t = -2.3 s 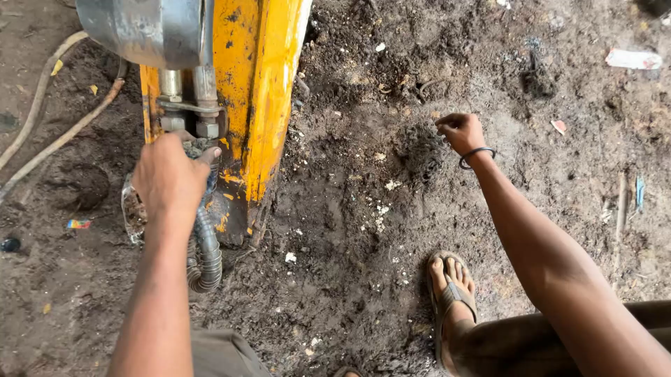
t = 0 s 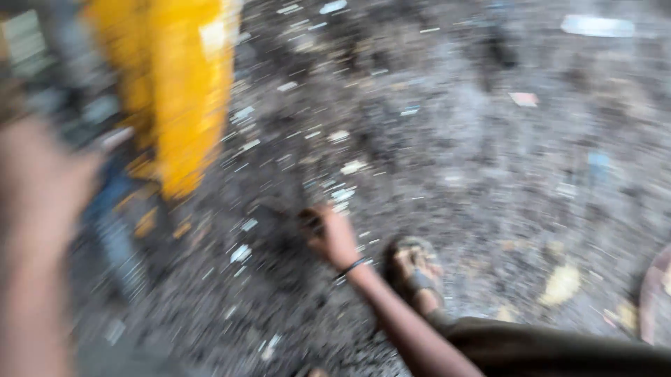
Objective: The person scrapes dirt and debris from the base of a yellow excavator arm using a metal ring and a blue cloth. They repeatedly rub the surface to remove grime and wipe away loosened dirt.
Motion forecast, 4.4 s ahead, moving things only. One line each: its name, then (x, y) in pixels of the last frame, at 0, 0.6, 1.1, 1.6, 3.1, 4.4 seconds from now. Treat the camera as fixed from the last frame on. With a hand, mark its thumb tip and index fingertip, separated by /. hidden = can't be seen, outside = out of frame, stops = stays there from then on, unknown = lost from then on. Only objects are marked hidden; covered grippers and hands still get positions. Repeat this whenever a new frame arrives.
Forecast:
blue cloth: (105, 194) (34, 286) outside outside (111, 244) hidden
curved rusty metal piece: hidden (244, 233) (225, 243) stops
left hand: (101, 148)/(60, 148) (44, 227)/(3, 219) (2, 296)/outside (16, 314)/outside (91, 224)/(61, 233) (190, 369)/(193, 373)
right hand: (302, 224)/(299, 214) (265, 248)/(266, 235) (213, 260)/(204, 226) (195, 265)/(186, 229) (181, 205)/(190, 207) (61, 43)/(29, 34)

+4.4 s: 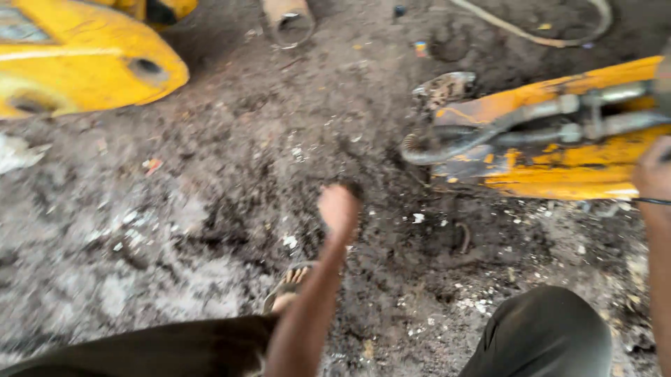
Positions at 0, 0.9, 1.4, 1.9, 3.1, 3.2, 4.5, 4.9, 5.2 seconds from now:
blue cloth: hidden (295, 151) (290, 143) (279, 128) (296, 100) (296, 80) (289, 88) (297, 87) (296, 78)
left hand: (347, 192)/(342, 194) (316, 136)/(319, 143) (312, 129)/(314, 136) (312, 127)/(313, 128) (326, 114)/(323, 116) (323, 113)/(325, 110) (304, 120)/(329, 120) (306, 123)/(334, 124) (305, 117)/(322, 118)
right hand: (657, 136)/(662, 119) outside outside outside (658, 123)/(668, 119) (665, 127)/outside (644, 139)/(658, 139) (644, 142)/(661, 141) (645, 142)/(665, 140)

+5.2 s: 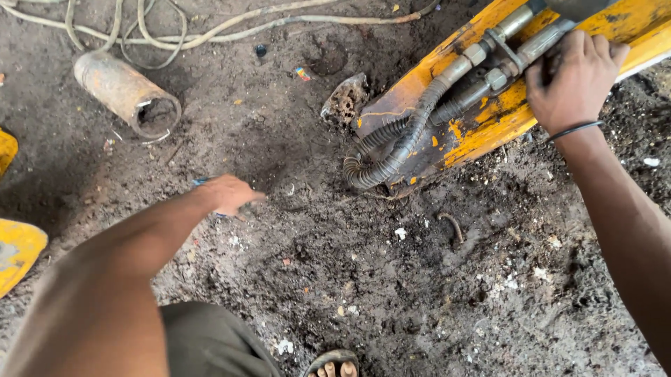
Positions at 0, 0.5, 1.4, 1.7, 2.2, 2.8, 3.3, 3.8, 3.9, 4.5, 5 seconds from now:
blue cloth: (204, 186) (222, 203) (233, 192) (241, 176) (340, 202) (348, 196) (355, 191) (356, 194) (355, 192) (365, 191) (355, 189)
metal ring: hidden hidden (253, 216) (260, 215) (369, 223) (467, 219) hidden hidden hidden hidden hidden
left hand: (242, 217)/(258, 205) (245, 209)/(276, 198) (254, 207)/(274, 203) (258, 206)/(260, 205) (359, 213)/(367, 204) (403, 169)/(391, 128) (401, 184)/(384, 160) (395, 180)/(380, 159) (395, 180)/(382, 159) (405, 186)/(393, 159) (404, 183)/(390, 158)
right hand: (551, 74)/(565, 65) (549, 71)/(567, 64) (545, 66)/(577, 59) (548, 72)/(583, 53) (481, 202)/(467, 191) (481, 220)/(479, 201) (464, 179)/(482, 170) (477, 191)/(479, 186) (476, 188)/(476, 185) (459, 181)/(472, 172) (475, 177)/(473, 170)

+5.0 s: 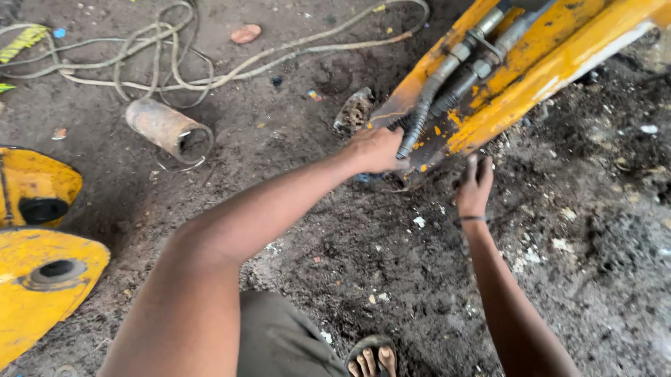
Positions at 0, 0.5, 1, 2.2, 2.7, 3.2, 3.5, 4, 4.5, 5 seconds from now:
metal ring: hidden hidden hidden hidden hidden (452, 166) (427, 177) (428, 168) (408, 178) (418, 172)
right hand: (468, 163)/(466, 160) (480, 166)/(471, 168) (459, 177)/(462, 169) (458, 170)/(456, 176) (476, 158)/(467, 167) (448, 161)/(448, 159) (436, 169)/(434, 167) (434, 156)/(436, 161) (415, 175)/(417, 168) (420, 163)/(419, 164)

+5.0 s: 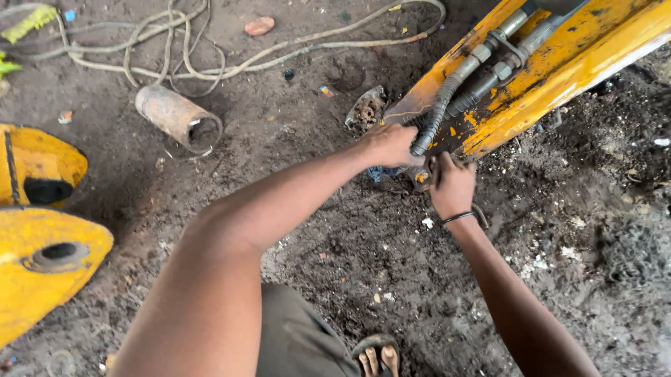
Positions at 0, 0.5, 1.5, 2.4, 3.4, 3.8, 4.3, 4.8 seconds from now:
blue cloth: (381, 173) (383, 164) (379, 171) (349, 141) (383, 169) (380, 172) stops
metal ring: (432, 173) (430, 169) (423, 174) (478, 166) (467, 176) (445, 181) (446, 179) (445, 174)
left hand: (420, 165)/(402, 150) (426, 160)/(404, 149) (419, 159)/(400, 151) (417, 147)/(407, 111) (429, 149)/(401, 115) (424, 147)/(400, 113) (422, 151)/(408, 129) (423, 152)/(406, 116)
right hand: (435, 163)/(434, 164) (433, 162)/(434, 162) (442, 163)/(438, 162) (480, 153)/(472, 154) (477, 167)/(472, 162) (458, 170)/(449, 170) (459, 163)/(442, 175) (461, 162)/(446, 173)

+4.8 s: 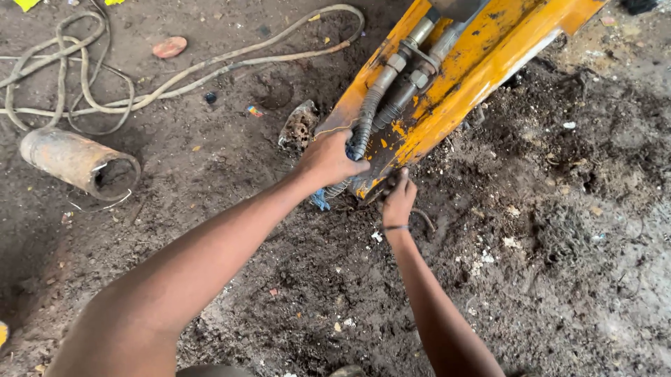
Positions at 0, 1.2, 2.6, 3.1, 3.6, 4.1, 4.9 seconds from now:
metal ring: (390, 184) (401, 194) (411, 167) (401, 178) (384, 188) (379, 193) (398, 183)
left hand: (365, 168)/(343, 131) (363, 166)/(345, 142) (361, 166)/(345, 147) (361, 164)/(346, 149) (362, 165)/(345, 143) (364, 167)/(344, 140) (364, 165)/(347, 153)
right hand: (404, 171)/(392, 183) (409, 183)/(407, 192) (417, 167)/(417, 170) (401, 176)/(419, 166) (377, 195)/(395, 184) (384, 205)/(404, 185) (406, 179)/(404, 182)

